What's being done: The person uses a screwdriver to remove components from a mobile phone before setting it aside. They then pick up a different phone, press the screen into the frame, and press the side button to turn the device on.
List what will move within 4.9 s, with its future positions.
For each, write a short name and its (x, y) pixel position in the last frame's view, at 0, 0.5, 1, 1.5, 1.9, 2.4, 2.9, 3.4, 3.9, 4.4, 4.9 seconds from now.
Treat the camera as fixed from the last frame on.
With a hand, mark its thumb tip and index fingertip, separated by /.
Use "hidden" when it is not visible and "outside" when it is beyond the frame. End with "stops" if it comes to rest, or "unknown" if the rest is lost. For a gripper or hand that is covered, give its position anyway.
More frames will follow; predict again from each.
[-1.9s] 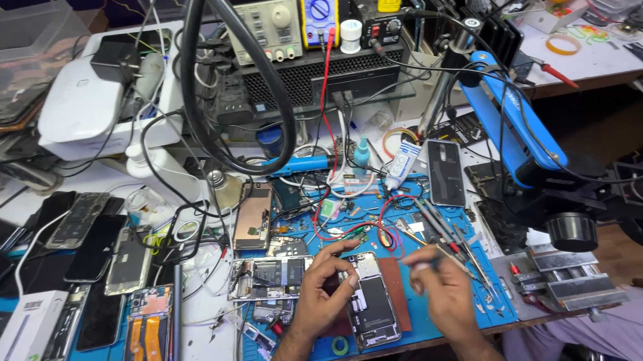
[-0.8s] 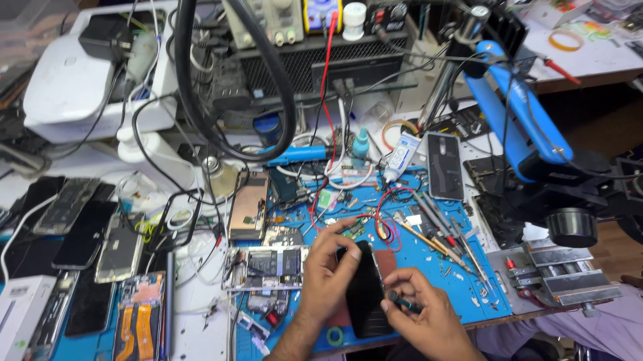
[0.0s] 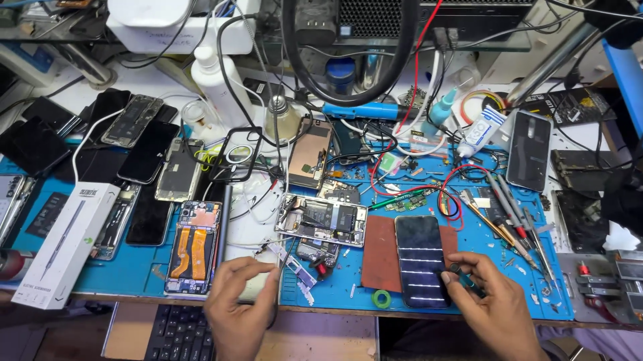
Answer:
teal precision screwdriver: (466, 281) (507, 262) (530, 243) (386, 338) (343, 340) (228, 272) stops
left hand: (275, 275)/(268, 264) (237, 288)/(231, 278) (246, 283)/(245, 276) (356, 353)/(348, 334) (319, 354)/(318, 353) (232, 287)/(222, 291) (238, 286)/(226, 283) (436, 330)/(397, 261) (421, 315)/(397, 248) (413, 317)/(386, 249) (411, 318)/(382, 248)
right hand: (447, 278)/(453, 260) (492, 265)/(496, 252) (510, 250)/(512, 249) (399, 315)/(389, 310) (438, 331)/(423, 314) (474, 276)/(475, 258) (462, 277)/(462, 260) (452, 263)/(452, 251) (450, 264)/(442, 248) stops

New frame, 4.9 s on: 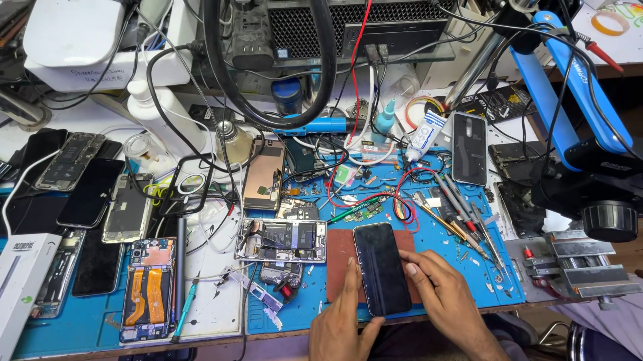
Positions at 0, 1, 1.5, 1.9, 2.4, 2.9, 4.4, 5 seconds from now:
black iPhone with loose screen: (382, 269) (381, 268) (382, 267) (383, 268) (383, 268) (385, 267) (383, 267) (367, 216)
left hand: (381, 325)/(345, 260) (381, 324)/(343, 258) (382, 322)/(345, 257) (382, 322)/(345, 256) (383, 322)/(347, 255) (383, 322)/(346, 256) outside/(355, 338) (327, 199)/(378, 200)
right hand: (409, 266)/(400, 253) (411, 265)/(400, 253) (412, 264)/(401, 252) (412, 264)/(401, 252) (412, 265)/(402, 253) (423, 270)/(411, 252) (396, 322)/(376, 225) (377, 269)/(370, 186)

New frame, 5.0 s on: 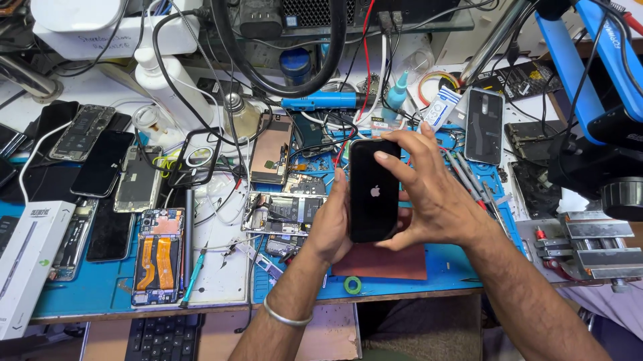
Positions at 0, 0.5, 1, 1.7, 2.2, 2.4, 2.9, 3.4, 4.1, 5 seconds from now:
black iPhone with loose screen: (374, 191) (365, 183) (368, 191) (375, 207) (383, 202) (382, 198) (385, 198) (389, 201) (389, 192) (387, 191)
left hand: (334, 172)/(386, 175) (334, 160)/(384, 164) (342, 166)/(388, 174) (330, 169)/(404, 203) (380, 200)/(377, 185) (395, 225)/(367, 169) (389, 219)/(372, 169) (378, 214)/(373, 168) (370, 206)/(361, 165) (368, 204)/(358, 166)
right hand: (381, 245)/(380, 156) (427, 185)/(421, 113) (410, 169)/(393, 156) (409, 193)/(382, 174) (410, 192)/(382, 169) (398, 194)/(384, 160) (395, 196)/(389, 155) (402, 190)/(390, 164) (410, 171)/(387, 160) (390, 195)/(391, 148)

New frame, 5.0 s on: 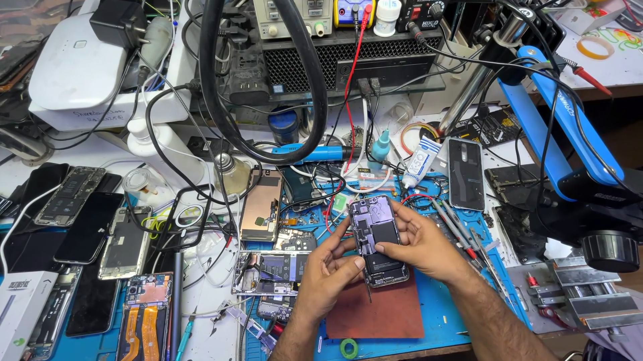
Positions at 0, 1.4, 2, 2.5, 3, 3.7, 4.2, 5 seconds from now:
black iPhone with loose screen: (378, 242) (383, 250) (380, 254) (379, 254) (380, 251) (380, 248) (376, 252) (372, 255)
left hand: (358, 260)/(346, 219) (347, 259)/(364, 236) (342, 255)/(362, 240) (341, 254)/(363, 241) (334, 247)/(357, 241) (357, 247)/(356, 221) (365, 253)/(356, 224) (384, 252)/(357, 221)
right hand: (380, 248)/(378, 199) (393, 238)/(398, 193) (391, 242)/(397, 195) (387, 243)/(396, 194) (396, 225)/(393, 193) (392, 229)/(388, 196) (387, 233)/(380, 200) (386, 233)/(376, 203)

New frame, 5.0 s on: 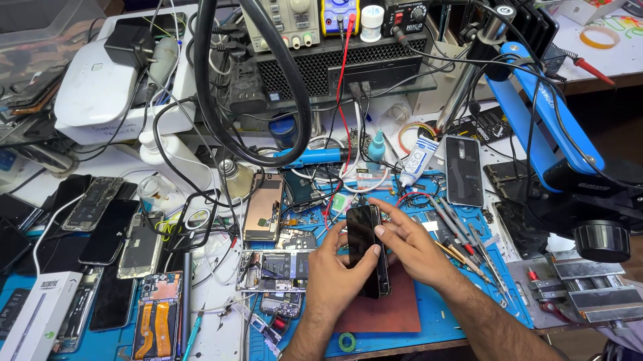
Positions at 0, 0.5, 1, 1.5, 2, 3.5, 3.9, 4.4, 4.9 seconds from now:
black iPhone with loose screen: (367, 252) (363, 245) (359, 255) (361, 260) (362, 264) (362, 266) (378, 277) (399, 294) (386, 299)
left hand: (376, 248)/(352, 219) (358, 237)/(336, 216) (321, 242)/(375, 243) (326, 249)/(371, 246) (325, 251)/(376, 255) (329, 255)/(371, 256) (345, 270)/(386, 264) (300, 309)/(307, 271) (220, 349)/(242, 310)
right hand: (380, 230)/(371, 202) (382, 223)/(368, 200) (378, 229)/(360, 204) (380, 230)/(364, 211) (385, 226)/(366, 217) (369, 336)/(343, 227) (379, 338)/(349, 241) (408, 353)/(371, 251) (398, 354)/(350, 257)

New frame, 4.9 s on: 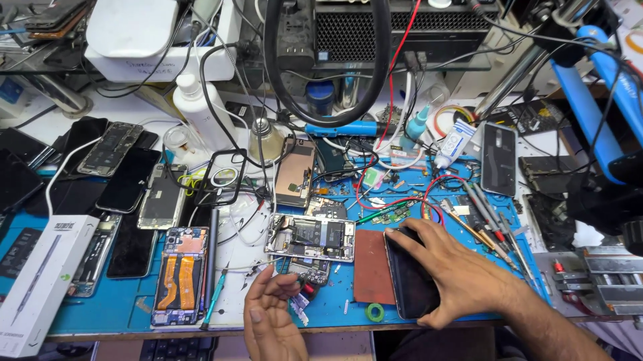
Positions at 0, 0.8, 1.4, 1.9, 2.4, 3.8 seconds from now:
left hand: (251, 303)/(268, 269) (230, 324)/(251, 283) (308, 322)/(313, 288) (407, 331)/(387, 292) (408, 334)/(386, 292) (408, 325)/(391, 287)
right hand: (427, 325)/(387, 228) (423, 325)/(385, 227) (428, 324)/(415, 235) (439, 344)/(430, 325) (431, 340)/(428, 289) (434, 333)/(438, 307)

